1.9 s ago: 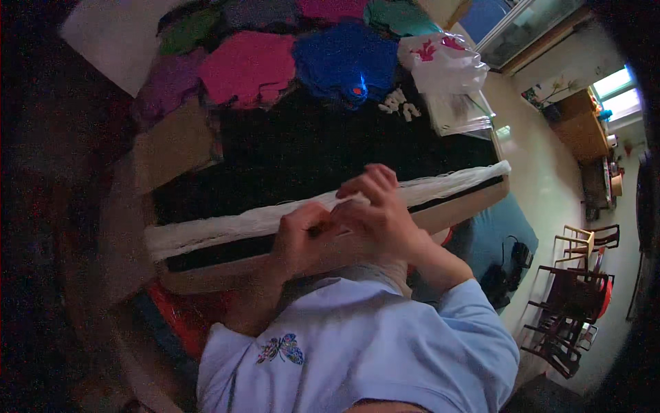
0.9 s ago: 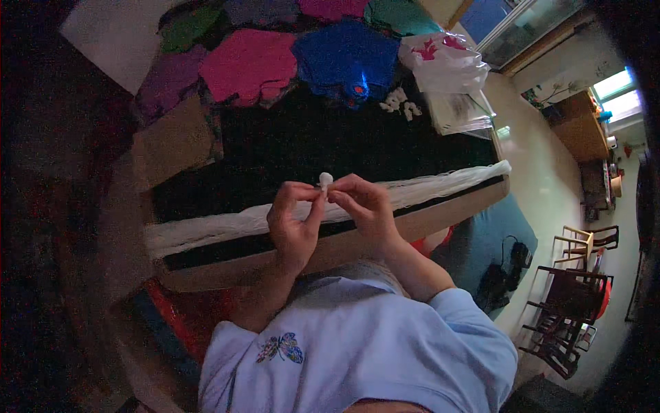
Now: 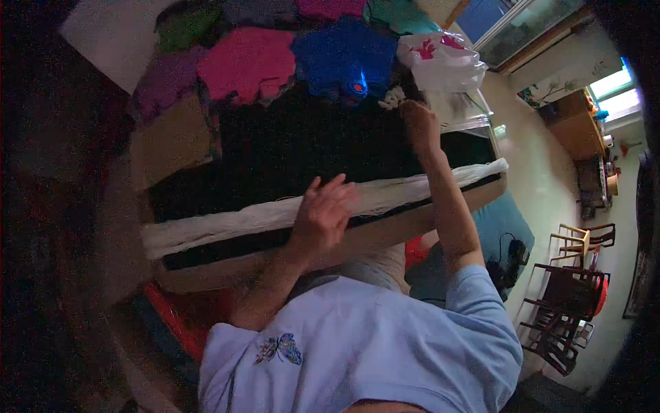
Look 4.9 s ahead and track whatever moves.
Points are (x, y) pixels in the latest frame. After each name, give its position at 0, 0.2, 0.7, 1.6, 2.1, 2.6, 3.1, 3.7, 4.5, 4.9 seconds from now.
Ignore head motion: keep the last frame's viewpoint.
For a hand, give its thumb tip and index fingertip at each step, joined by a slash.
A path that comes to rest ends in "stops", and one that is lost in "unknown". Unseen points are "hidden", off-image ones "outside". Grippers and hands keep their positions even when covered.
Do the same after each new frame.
length of white thread: hidden hidden hidden hidden (293, 172) (334, 207) (300, 243) (327, 234) (328, 207) (327, 214)
left hand: (346, 211)/(354, 196) (363, 232)/(371, 208) (369, 236)/(372, 210) (372, 194)/(377, 175) (264, 174)/(267, 165) (324, 202)/(330, 197) (287, 203)/(296, 204) (302, 226)/(315, 235) (342, 238)/(347, 238) (319, 220)/(328, 209)
right hand: (407, 110)/(408, 110) (402, 133)/(402, 128) (389, 185)/(391, 183) (367, 156)/(353, 150) (340, 192)/(338, 191) (339, 219)/(335, 213) (341, 259)/(329, 250) (337, 237)/(331, 220) (345, 241)/(339, 227) (337, 235)/(332, 222)

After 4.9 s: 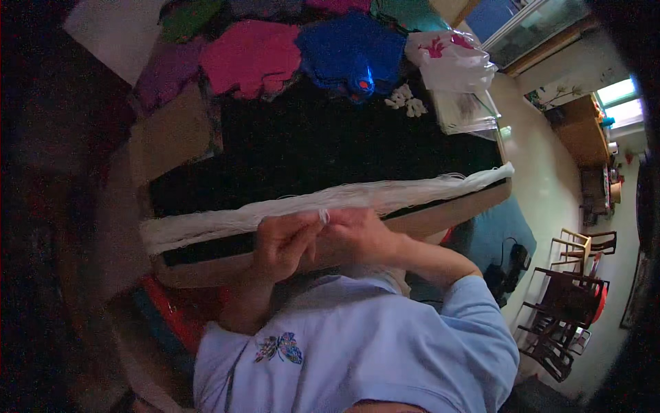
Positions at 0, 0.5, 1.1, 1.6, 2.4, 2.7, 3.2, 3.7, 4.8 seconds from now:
length of white thread: (324, 216) (309, 196) (311, 200) (335, 235) (341, 246) (338, 235) (323, 230) (315, 221) (333, 231)
left hand: (316, 223)/(325, 211) (303, 215)/(311, 202) (309, 220)/(318, 209) (327, 241)/(337, 235) (329, 250)/(336, 243) (322, 245)/(333, 234) (317, 253)/(329, 244) (312, 251)/(323, 242) (320, 249)/(330, 223)
right hand: (335, 238)/(329, 224) (328, 249)/(329, 240) (329, 251)/(323, 231) (338, 230)/(336, 209) (341, 236)/(347, 221) (335, 241)/(339, 224) (345, 229)/(345, 214) (342, 236)/(342, 220) (345, 232)/(342, 223)

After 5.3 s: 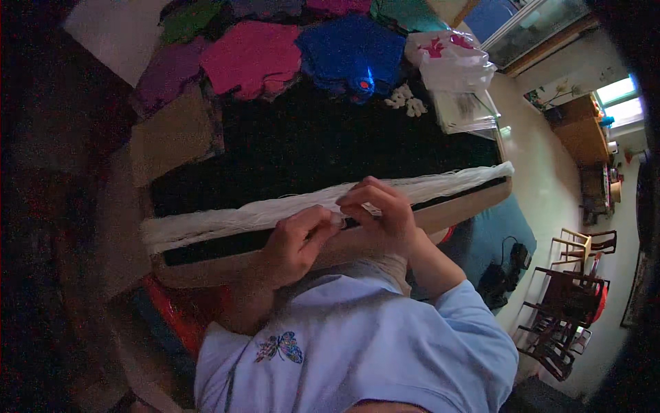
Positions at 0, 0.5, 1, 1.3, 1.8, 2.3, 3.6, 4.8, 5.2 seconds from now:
length of white thread: (337, 219) (328, 220) (324, 216) (327, 217) (325, 216) (323, 214) (328, 212) (345, 219) (324, 198)
left hand: (329, 226)/(333, 219) (317, 207)/(326, 220) (318, 195)/(324, 218) (321, 196)/(327, 209) (316, 197)/(326, 212) (316, 198)/(323, 219) (317, 200)/(314, 189) (334, 223)/(336, 215) (313, 203)/(312, 195)
right hand: (347, 215)/(343, 203) (337, 232)/(339, 216) (332, 226)/(335, 214) (331, 226)/(334, 211) (333, 229)/(330, 212) (335, 234)/(331, 217) (344, 226)/(338, 213) (343, 182)/(343, 173) (353, 212)/(350, 203)

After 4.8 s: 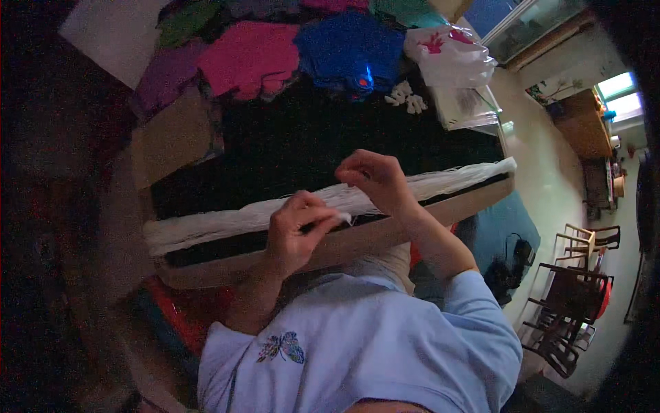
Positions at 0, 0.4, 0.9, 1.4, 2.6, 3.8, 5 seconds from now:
length of white thread: (343, 218) (322, 197) (331, 198) (345, 220) (338, 207) hidden hidden
left hand: (333, 222)/(334, 214) (312, 202)/(311, 194) (324, 208)/(326, 199) (337, 224)/(340, 216) (333, 217)/(335, 208) (366, 239)/(369, 213) (250, 194)/(270, 152)
right hand: (341, 181)/(341, 171) (352, 211)/(349, 202) (331, 215)/(328, 198) (344, 208)/(342, 199) (348, 210)/(348, 206) (395, 180)/(395, 175) (334, 184)/(320, 185)

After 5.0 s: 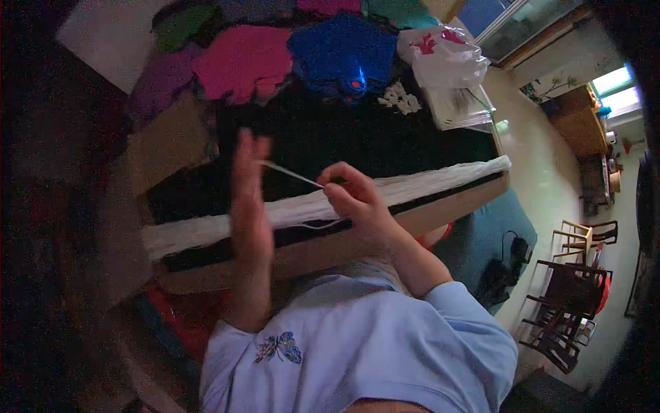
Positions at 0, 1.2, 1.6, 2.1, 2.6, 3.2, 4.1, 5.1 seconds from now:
length of white thread: (293, 174) (241, 203) (317, 204) (316, 205) (297, 191) (323, 200) (318, 217) (311, 195)
left hand: (255, 193)/(273, 153) (168, 204)/(177, 221) (302, 203)/(315, 217) (309, 205)/(324, 204) (298, 203)/(313, 204) (311, 207)/(315, 209) (305, 209)/(312, 205) (306, 205)/(312, 195)
right hand: (334, 183)/(321, 185) (366, 192)/(363, 193) (330, 218)/(315, 200) (327, 209)/(325, 203) (324, 246)/(318, 232) (340, 229)/(334, 217) (331, 240)/(327, 229) (327, 253)/(325, 236)

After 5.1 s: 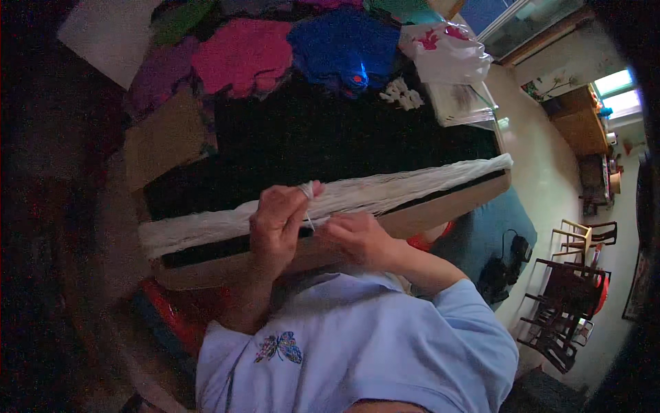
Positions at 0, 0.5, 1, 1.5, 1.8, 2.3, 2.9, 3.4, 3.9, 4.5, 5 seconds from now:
length of white thread: (308, 192) (312, 224) (328, 253) (331, 240) (338, 255) (333, 224) (316, 188) (326, 211) (328, 214) (336, 202) (323, 221)
left hand: (304, 203)/(310, 193) (315, 240)/(318, 227) (314, 235)/(326, 233) (302, 225)/(314, 219) (305, 233)/(317, 225) (315, 233)/(320, 216) (313, 216)/(315, 196) (322, 221)/(325, 218) (321, 213)/(325, 214) (326, 210)/(327, 198) (310, 195)/(329, 201)
right hand: (325, 251)/(323, 234) (339, 233)/(329, 218) (344, 233)/(333, 221) (337, 230)/(332, 219) (341, 221)/(333, 213) (339, 223)/(332, 210) (333, 222)/(325, 209) (335, 218)/(334, 206) (336, 218)/(337, 209) (348, 202)/(346, 197) (353, 223)/(348, 217)

